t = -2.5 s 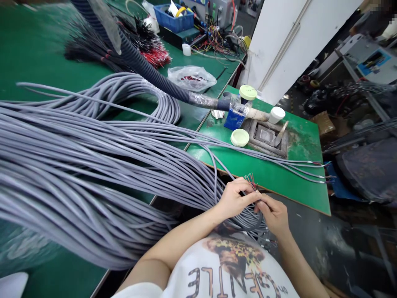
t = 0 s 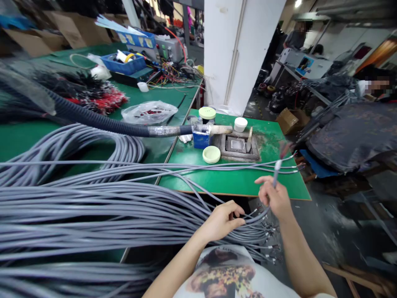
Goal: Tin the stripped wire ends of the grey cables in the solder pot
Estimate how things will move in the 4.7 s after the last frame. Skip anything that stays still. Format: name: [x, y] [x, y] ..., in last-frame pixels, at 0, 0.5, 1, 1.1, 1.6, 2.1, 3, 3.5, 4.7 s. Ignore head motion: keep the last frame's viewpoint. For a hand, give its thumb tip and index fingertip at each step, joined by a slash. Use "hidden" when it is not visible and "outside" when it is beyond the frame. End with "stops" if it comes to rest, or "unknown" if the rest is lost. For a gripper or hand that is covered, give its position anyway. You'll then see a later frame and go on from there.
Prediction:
grey multicore cable: [261, 215] [237, 203] [242, 222] [241, 223] [239, 224] [238, 224] [237, 224] [235, 221] [237, 178]
left hand: [245, 220]/[245, 215] [226, 197]/[224, 196] [229, 195]/[227, 197] [228, 193]/[227, 193] [222, 189]/[224, 186] [223, 188]/[222, 189] [222, 190]/[222, 193] [225, 192]/[223, 195] [218, 189]/[220, 188]
right hand: [267, 181]/[258, 181] [234, 207]/[232, 211] [235, 200]/[232, 211] [233, 200]/[231, 211] [231, 200]/[229, 211] [230, 200]/[228, 211] [228, 200]/[227, 211] [227, 192]/[229, 203] [216, 148]/[219, 153]

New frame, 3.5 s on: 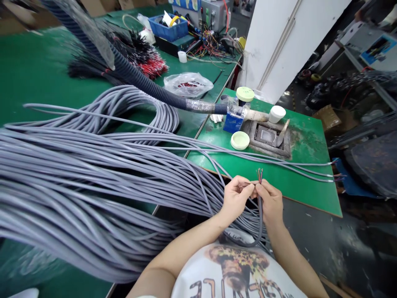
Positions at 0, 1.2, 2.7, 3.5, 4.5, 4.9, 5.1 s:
grey multicore cable: [261, 217] [263, 173] [280, 168] [265, 170] [278, 170] [282, 170] [278, 181]
left hand: [255, 185]/[251, 187] [244, 179]/[245, 178] [245, 179]/[246, 178] [244, 180]/[245, 179] [245, 180]/[246, 179] [245, 180]/[246, 179] [252, 171]/[251, 164]
right hand: [256, 185]/[256, 197] [247, 136]/[249, 142] [277, 131]/[277, 135] [250, 133]/[251, 140] [276, 134]/[275, 138] [279, 133]/[277, 138] [272, 147]/[267, 152]

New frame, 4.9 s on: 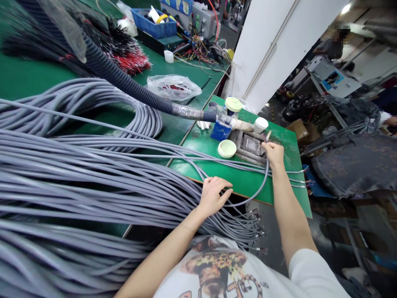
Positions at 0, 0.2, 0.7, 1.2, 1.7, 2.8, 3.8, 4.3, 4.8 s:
grey multicore cable: [265, 178] [263, 190] [257, 209] [251, 216] [243, 225] [238, 221] [269, 164] [258, 161] [260, 161]
left hand: [232, 189]/[233, 188] [239, 181]/[238, 174] [241, 178]/[240, 176] [241, 191]/[243, 185] [245, 210]/[247, 209] [232, 197]/[234, 196] [215, 174]/[217, 170] [216, 172]/[218, 171] [217, 172]/[218, 171]
right hand: [263, 143]/[262, 148] [258, 157]/[253, 162] [247, 179]/[244, 186] [246, 194]/[244, 179] [239, 193]/[237, 200] [244, 192]/[240, 191] [248, 138]/[244, 138] [237, 133]/[235, 136] [240, 133]/[237, 134]

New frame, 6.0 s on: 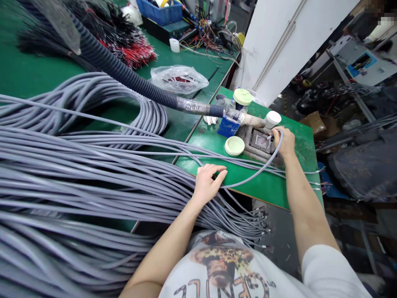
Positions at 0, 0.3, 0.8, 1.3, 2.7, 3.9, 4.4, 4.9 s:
grey multicore cable: [270, 160] [299, 186] [244, 215] [249, 220] [249, 230] hidden hidden hidden
grey multicore cable: hidden hidden hidden hidden hidden [299, 205] [261, 220] [261, 221]
left hand: [225, 172]/[227, 171] [229, 175]/[231, 175] [242, 203]/[248, 207] [249, 208]/[255, 208] [247, 204]/[251, 215] [276, 200]/[273, 197] [258, 206]/[258, 206] [253, 205]/[248, 202]
right hand: [274, 130]/[271, 132] [280, 156]/[273, 150] [249, 231]/[235, 230] [255, 233]/[244, 230] [254, 225]/[246, 224] [332, 210]/[314, 193] [260, 232]/[251, 221] [259, 223]/[249, 217]

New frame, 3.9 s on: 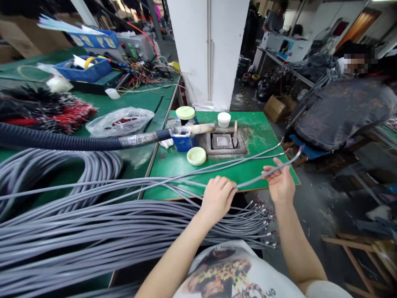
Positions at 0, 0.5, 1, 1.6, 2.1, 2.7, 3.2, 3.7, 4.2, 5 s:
grey multicore cable: [257, 178] [227, 206] [230, 206] [223, 209] [237, 230] [239, 189] [234, 171] [224, 194] [226, 202] [237, 166]
left hand: [236, 183]/[236, 182] [215, 195]/[219, 195] [210, 196]/[209, 196] [207, 192]/[206, 194] [214, 214]/[211, 209] [202, 187]/[202, 184] [204, 189]/[206, 186] [183, 182]/[189, 188] [183, 184]/[194, 184] [203, 186]/[204, 186]
right hand: [282, 169]/[269, 162] [232, 216]/[224, 212] [227, 209]/[221, 208] [220, 213]/[217, 214] [216, 205]/[216, 207] [205, 160]/[213, 165] [196, 151]/[202, 153] [190, 183]/[202, 184] [195, 186]/[203, 187] [201, 153]/[203, 154]

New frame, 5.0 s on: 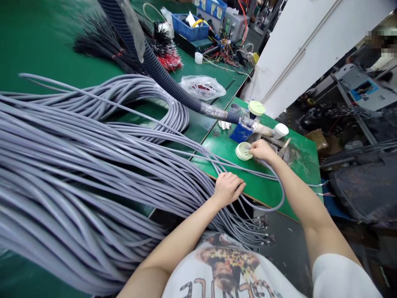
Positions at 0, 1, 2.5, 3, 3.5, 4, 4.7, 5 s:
grey multicore cable: [281, 185] [289, 180] [301, 212] [283, 224] [286, 229] [276, 229] [267, 227] [266, 225]
left hand: [245, 185]/[243, 185] [244, 185]/[244, 184] [244, 185]/[244, 185] [264, 189]/[261, 186] [270, 202]/[270, 193] [275, 213]/[275, 217] [269, 214]/[267, 217] [265, 209]/[264, 212]
right hand: [251, 153]/[252, 154] [274, 149]/[276, 152] [279, 172]/[287, 180] [265, 188]/[266, 194] [279, 203]/[272, 188] [275, 202]/[271, 197] [269, 193]/[268, 197] [268, 193]/[265, 200]

